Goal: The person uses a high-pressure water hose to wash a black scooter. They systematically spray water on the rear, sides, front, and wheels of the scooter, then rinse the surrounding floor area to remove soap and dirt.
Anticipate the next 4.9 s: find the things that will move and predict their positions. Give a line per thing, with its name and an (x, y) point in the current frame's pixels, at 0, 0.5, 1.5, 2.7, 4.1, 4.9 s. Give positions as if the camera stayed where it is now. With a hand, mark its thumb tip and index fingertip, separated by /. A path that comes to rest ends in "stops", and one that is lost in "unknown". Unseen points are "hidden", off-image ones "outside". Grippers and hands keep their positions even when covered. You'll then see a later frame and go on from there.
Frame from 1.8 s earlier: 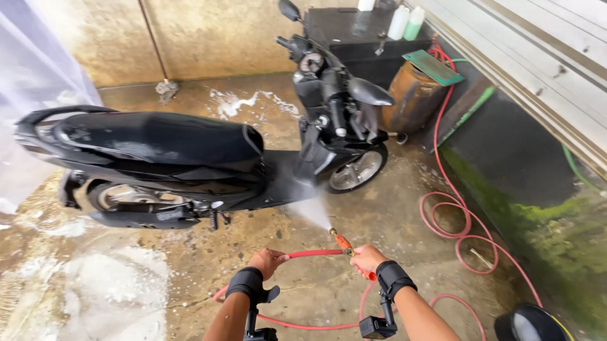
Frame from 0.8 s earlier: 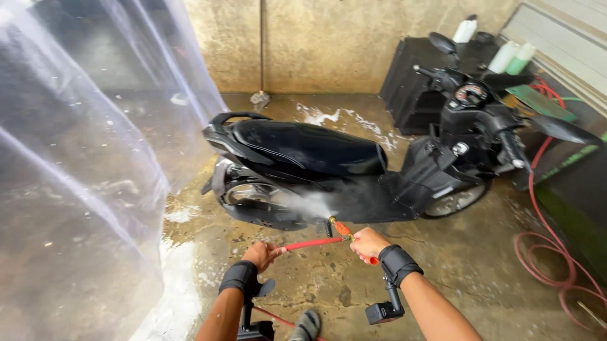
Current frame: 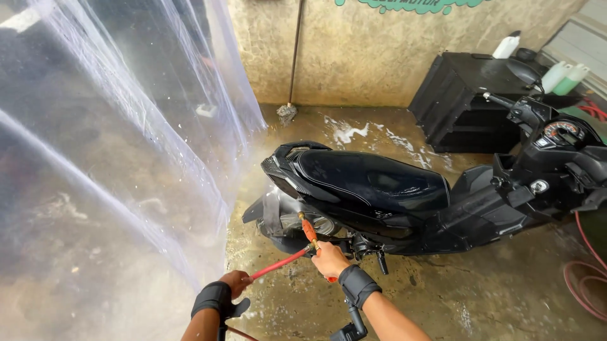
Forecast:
orange spray gun: (310, 232) (289, 236) (258, 253) (290, 213) (377, 282) (305, 217)
red water hose: (277, 265) (261, 269) (230, 283) (264, 249) (327, 297) (274, 248)
left hand: (253, 279)/(250, 283) (239, 281)/(233, 288) (208, 296)/(202, 304) (242, 261)/(235, 269) (306, 299)/(296, 303) (250, 257)/(244, 267)
right hand: (313, 258)/(315, 245) (287, 262)/(298, 245) (258, 274)/(262, 276) (293, 247)/(298, 232) (377, 314)/(385, 299) (310, 245)/(314, 231)

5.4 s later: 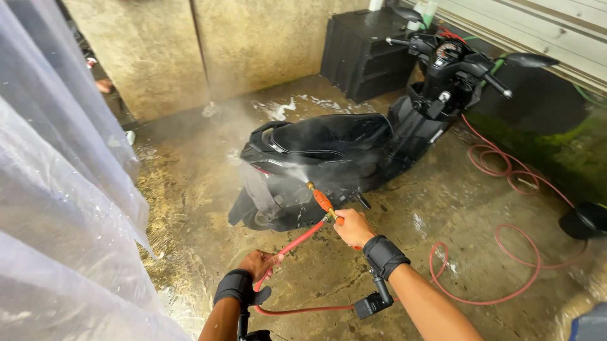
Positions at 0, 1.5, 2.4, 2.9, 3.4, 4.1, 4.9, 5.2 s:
orange spray gun: (323, 202) (312, 229) (359, 256) (365, 246) (325, 226) (289, 243) (294, 244) (297, 234)
red water hose: (299, 242) (287, 262) (325, 279) (336, 271) (302, 263) (269, 279) (272, 275) (278, 261)
left hand: (283, 257)/(275, 270) (268, 277)/(264, 286) (308, 284)/(296, 287) (322, 275)/(310, 280) (289, 275)/(281, 284) (257, 294)/(251, 307) (258, 287)/(252, 299) (265, 272)/(259, 285)
right hand: (337, 226)/(335, 210) (322, 253)/(324, 236) (362, 281)/(367, 268) (372, 270)/(374, 255) (336, 248)/(334, 232) (296, 256)/(299, 256) (300, 258)/(303, 260) (304, 243)/(308, 246)

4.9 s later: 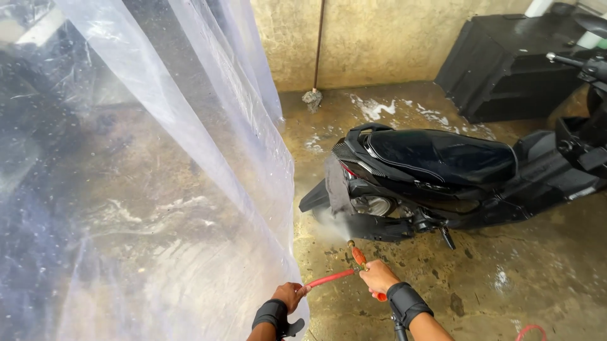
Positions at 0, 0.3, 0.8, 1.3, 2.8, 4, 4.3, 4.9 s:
orange spray gun: (359, 257) (364, 245) (376, 237) (397, 243) (420, 258) (497, 288) (502, 293) (470, 274)
red water hose: (328, 278) (338, 267) (357, 262) (378, 272) (374, 290) (446, 303) (466, 304) (449, 299)
left hand: (312, 286)/(302, 294) (323, 274)/(313, 284) (342, 273)/(337, 278) (361, 282)/(356, 285) (356, 306)/(351, 310) (422, 306)/(414, 304) (444, 305)/(434, 305) (434, 308)/(424, 308)
right hand: (362, 273)/(364, 276) (369, 258)/(373, 263) (387, 248)/(388, 252) (409, 259)/(401, 251) (434, 300)/(431, 268) (506, 321)/(505, 301) (516, 319)/(509, 303) (487, 294)/(475, 280)

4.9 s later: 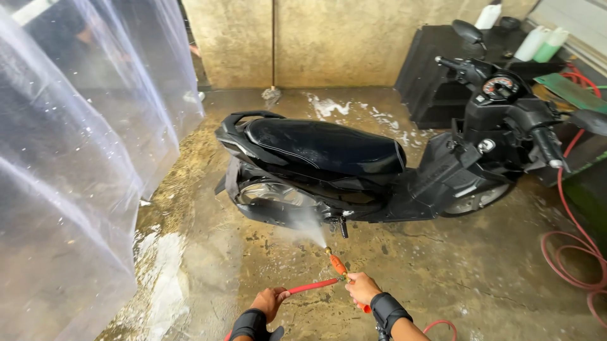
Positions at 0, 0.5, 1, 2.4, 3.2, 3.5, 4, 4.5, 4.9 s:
orange spray gun: (339, 266) (339, 264) (353, 250) (261, 184) (351, 207) (398, 242) (461, 299) (497, 303) (465, 258)
red water hose: (310, 286) (310, 287) (321, 283) (230, 212) (313, 225) (361, 256) (423, 303) (456, 304) (436, 267)
left hand: (289, 291)/(287, 292) (288, 294)/(286, 295) (302, 290)/(298, 292) (201, 222)/(205, 220) (288, 227)/(289, 226) (334, 255)/(333, 256) (387, 295)/(391, 297) (426, 293)/(427, 294) (410, 262)/(409, 264)
right hand: (346, 286)/(345, 273) (346, 288)/(347, 281) (365, 285)/(365, 262) (256, 215)/(268, 198) (353, 240)/(358, 223) (405, 275)/(407, 255) (472, 332)/(468, 315) (506, 337)/(506, 317) (476, 284)/(471, 269)

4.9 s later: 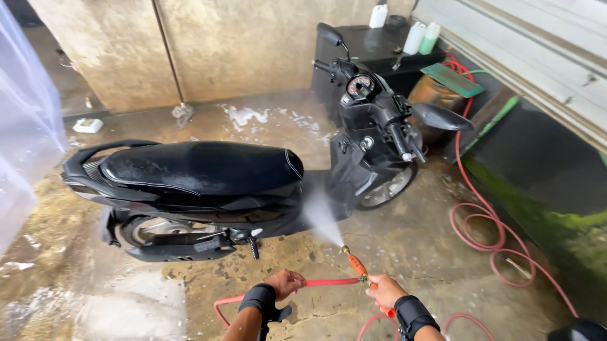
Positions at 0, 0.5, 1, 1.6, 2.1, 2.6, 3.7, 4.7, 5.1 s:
orange spray gun: (358, 266) (341, 260) (341, 277) (317, 288) (275, 314) (259, 319) (261, 325) (317, 331) (355, 328)
red water hose: (329, 282) (321, 281) (332, 312) (307, 333) outside outside outside outside outside
left hand: (302, 284)/(304, 284) (302, 289)/(296, 290) (315, 327)/(307, 327) outside outside outside outside outside outside
right hand: (367, 292)/(364, 275) (356, 278)/(348, 266) (362, 296)/(352, 280) (339, 312)/(331, 293) outside/(290, 320) outside/(275, 323) outside/(277, 329) outside/(329, 335) outside/(365, 333)

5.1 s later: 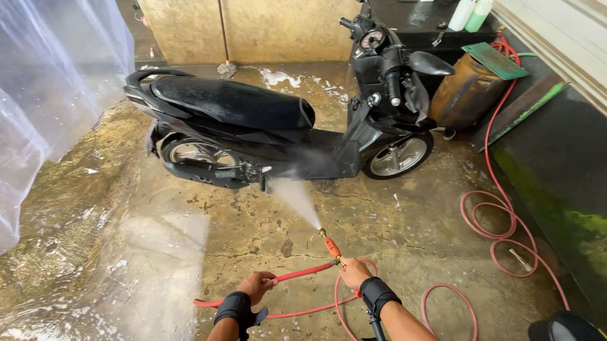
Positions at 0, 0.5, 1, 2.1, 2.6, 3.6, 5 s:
orange spray gun: (333, 248) (397, 243) (434, 230) (478, 163) (494, 136) (528, 80) (521, 149)
red water hose: (302, 273) (366, 263) (404, 250) (448, 187) (487, 165) (494, 118) (522, 168)
left hand: (277, 280)/(274, 280) (342, 268)/(340, 267) (379, 255)/(377, 252) (431, 192)/(426, 192) (478, 176)/(469, 182) (488, 139)/(478, 145) (523, 173)/(508, 181)
right hand: (343, 271)/(342, 255) (408, 262)/(404, 249) (446, 250)/(441, 242) (496, 179)/(484, 171) (518, 146)/(502, 141) (551, 87)/(536, 89) (546, 158)/(527, 152)

